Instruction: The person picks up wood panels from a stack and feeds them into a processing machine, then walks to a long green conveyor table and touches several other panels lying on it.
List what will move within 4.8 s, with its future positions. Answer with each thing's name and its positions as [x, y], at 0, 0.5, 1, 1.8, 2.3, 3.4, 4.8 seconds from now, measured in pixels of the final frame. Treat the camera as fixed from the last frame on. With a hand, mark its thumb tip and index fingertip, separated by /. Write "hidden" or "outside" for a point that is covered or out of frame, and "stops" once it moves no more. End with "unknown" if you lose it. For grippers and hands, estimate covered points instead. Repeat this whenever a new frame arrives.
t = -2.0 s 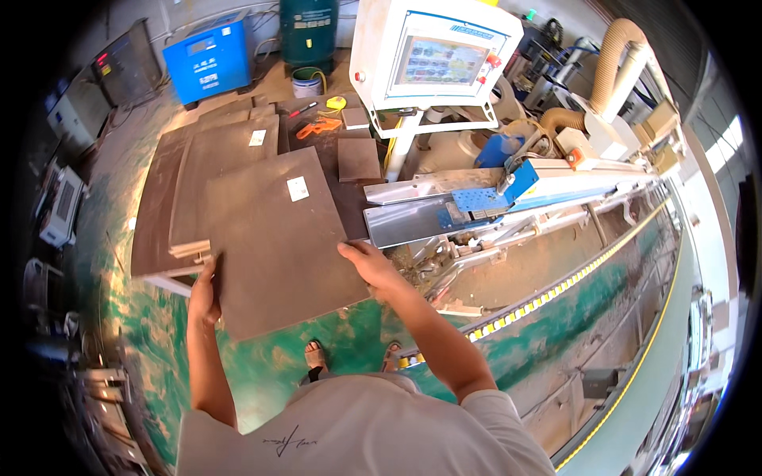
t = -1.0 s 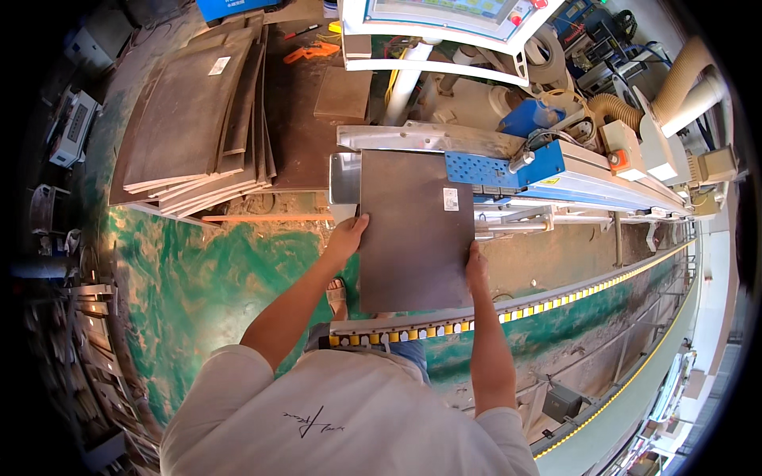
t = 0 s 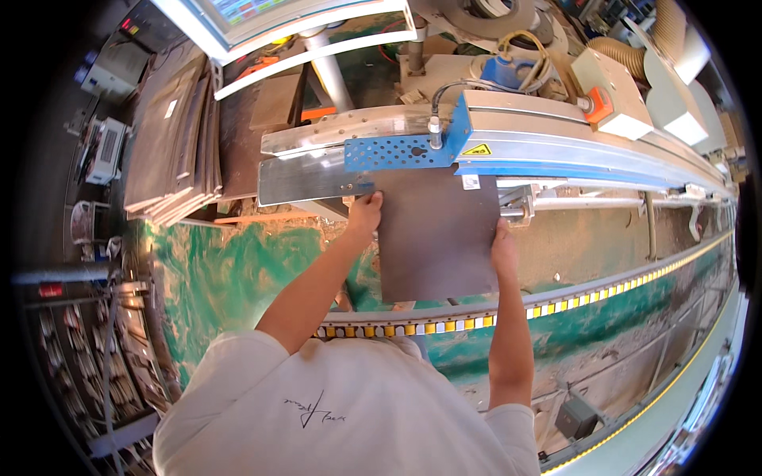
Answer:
dark brown wood panel: [438, 228] [454, 242] [355, 308] [355, 308] [355, 308] [355, 308] hidden
dark brown wood panel: [157, 137] [157, 137] [148, 163] [183, 222] [295, 248] [424, 230] [670, 230]
brown grooved wood panel: hidden hidden hidden [167, 136] [167, 136] [167, 136] [156, 156]
left hand: [378, 192]/[379, 198] [439, 179]/[436, 198] [161, 198]/[180, 200] [183, 258]/[196, 251] [260, 219]/[275, 221] [364, 193]/[367, 198] [168, 182]/[183, 193]
right hand: [502, 219]/[495, 234] [473, 257]/[482, 252] [321, 262]/[325, 261] [223, 196]/[239, 200] [379, 237]/[387, 244] [486, 207]/[481, 226] [271, 245]/[276, 242]

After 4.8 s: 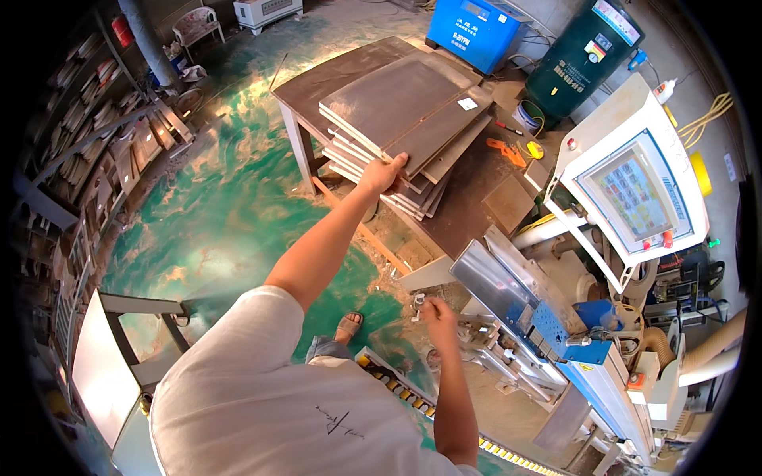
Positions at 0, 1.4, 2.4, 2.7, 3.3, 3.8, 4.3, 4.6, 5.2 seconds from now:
brown grooved wood panel: [402, 109] [472, 335] [532, 397] [545, 411] [562, 434] stops
brown grooved wood panel with holes: hidden [416, 108] [416, 108] [416, 108] [416, 108] [402, 115] [391, 200] [410, 245] [466, 345]
left hand: [406, 154]/[401, 178] [434, 286]/[426, 291] [482, 332]/[475, 332] [501, 348]/[493, 347] [507, 314]/[500, 318] [401, 159]/[402, 175] [357, 279]/[361, 283] [353, 199]/[361, 212] [439, 293]/[433, 299]
right hand: [428, 303]/[428, 301] [485, 372]/[469, 376] [531, 397]/[513, 401] [544, 408]/[532, 410] [492, 416]/[490, 410] [444, 332]/[444, 331] [447, 238]/[435, 244] [460, 301]/[449, 302] [489, 384]/[472, 390]

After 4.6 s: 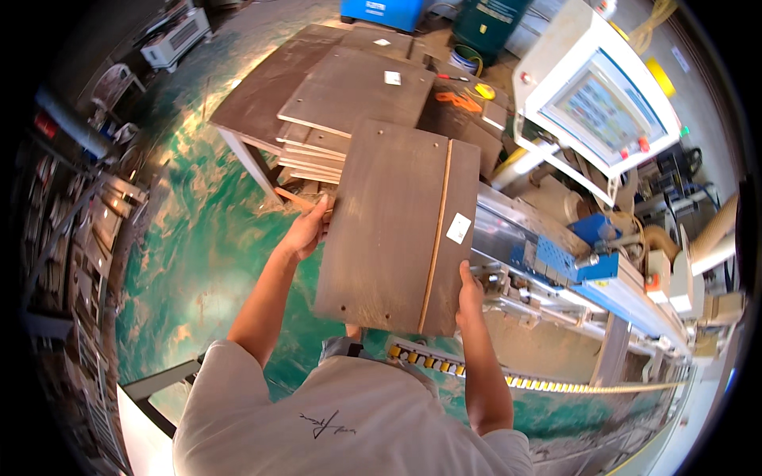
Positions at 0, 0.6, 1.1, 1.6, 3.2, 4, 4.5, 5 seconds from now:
brown grooved wood panel with holes: [399, 226] [470, 298] [491, 303] [511, 319] [631, 357] stops
square brown wood panel with holes: [357, 93] [357, 93] [357, 93] [357, 93] [356, 106] [429, 245] [501, 279] [540, 297]
left hand: [327, 201]/[338, 210] [441, 261]/[436, 267] [466, 261]/[459, 265] [506, 276]/[497, 281] [386, 173]/[377, 149] [357, 242]/[354, 255] [429, 256]/[423, 267] [455, 262]/[448, 267]
right hand: [465, 262]/[453, 266] [517, 328]/[503, 338] [530, 327]/[519, 334] [559, 335]/[546, 341] [424, 227]/[416, 228] [456, 309]/[447, 306] [497, 336]/[500, 335] [507, 341]/[522, 345]

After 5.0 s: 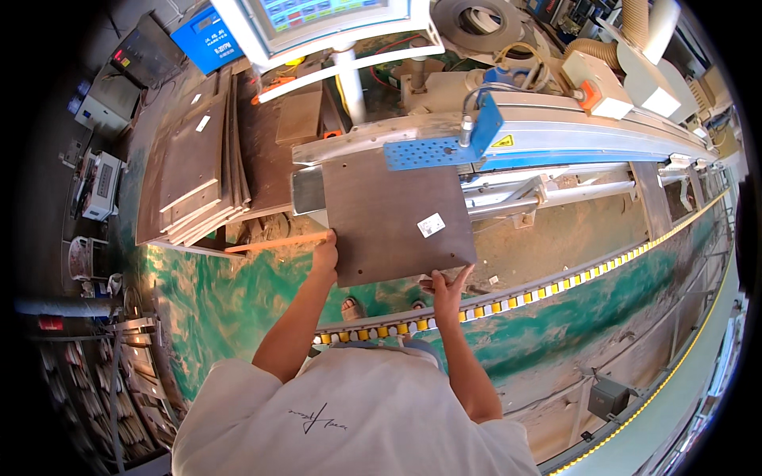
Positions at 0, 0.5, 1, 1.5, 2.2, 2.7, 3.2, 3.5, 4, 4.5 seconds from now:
square brown wood panel with holes: [398, 217] [477, 217] [515, 211] [512, 218] stops
square brown wood panel with holes: [190, 152] [190, 152] [190, 152] [190, 152] [181, 170] [221, 247] [345, 236] [385, 214] [430, 210] [480, 211]
left hand: [332, 228]/[340, 234] [388, 215]/[394, 224] [449, 205]/[450, 216] [320, 201]/[313, 194] [227, 186]/[210, 176] [196, 242]/[200, 242] [297, 231]/[309, 238] [334, 208]/[343, 216] [372, 199]/[374, 206] [426, 190]/[425, 199]
right hand: [437, 274]/[471, 266] [495, 259]/[519, 251] [512, 287]/[514, 276] [467, 299]/[464, 289] [293, 258]/[296, 258] [279, 237]/[293, 235] [412, 232]/[420, 244] [450, 205]/[452, 221] [483, 198]/[481, 216] [534, 193]/[533, 202]

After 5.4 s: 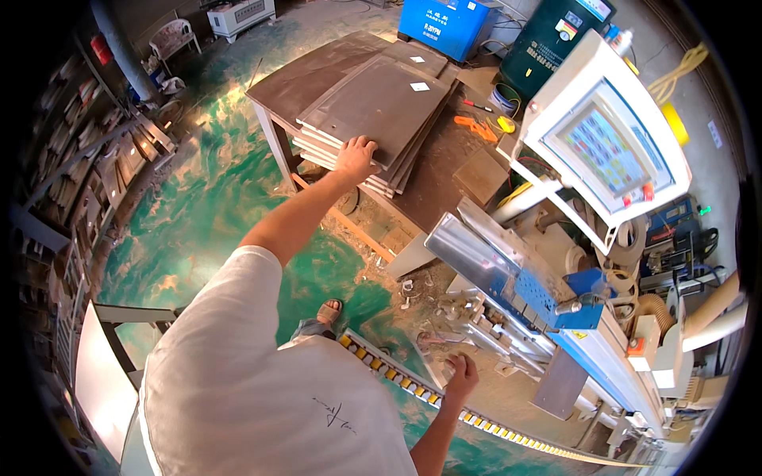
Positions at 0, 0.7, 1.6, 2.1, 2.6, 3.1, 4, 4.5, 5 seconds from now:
brown double-grooved wood panel: [375, 107] [353, 176] [453, 313] [501, 345] [534, 380] [564, 402] [518, 362] stops
long narrow brown wood panel: hidden [379, 92] [379, 92] [379, 92] [379, 92] [379, 92] [367, 103] [366, 157] [397, 271]
left hand: [378, 167]/[377, 147] [337, 210]/[335, 196] [418, 256]/[419, 268] [444, 274]/[444, 283] [483, 300]/[482, 308] [513, 322]/[504, 328] [381, 166]/[373, 140] [384, 269]/[379, 240] [330, 208]/[332, 214]
right hand: [461, 358]/[458, 352] [400, 221]/[392, 222] [478, 353]/[463, 362] [502, 361]/[486, 368] [526, 376]/[515, 381] [518, 402]/[521, 400] [395, 299]/[394, 299] [412, 214]/[408, 225] [455, 336]/[455, 350]

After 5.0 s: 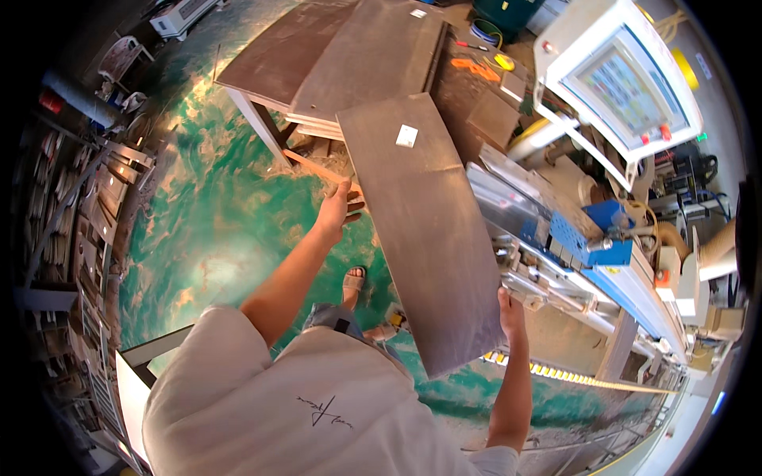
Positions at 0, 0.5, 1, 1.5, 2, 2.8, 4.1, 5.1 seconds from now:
long narrow brown wood panel: [431, 232] [490, 321] [512, 307] [536, 306] [570, 336] [610, 371] stops
long brown wood panel with holes: [369, 59] [369, 59] [369, 59] [369, 59] [369, 59] [369, 59] [369, 59] [412, 180]
left hand: [349, 181]/[349, 185] [450, 247]/[447, 250] [488, 234]/[482, 238] [499, 243]/[496, 246] [528, 257]/[524, 258] [549, 265]/[538, 276] [347, 120]/[346, 130] [328, 177]/[336, 181]
right hand: [499, 289]/[499, 302] [498, 378]/[488, 389] [528, 327]/[521, 332] [540, 321]/[524, 331] [561, 330]/[545, 338] [528, 358]/[529, 356] [411, 202]/[410, 200] [486, 288]/[482, 283]

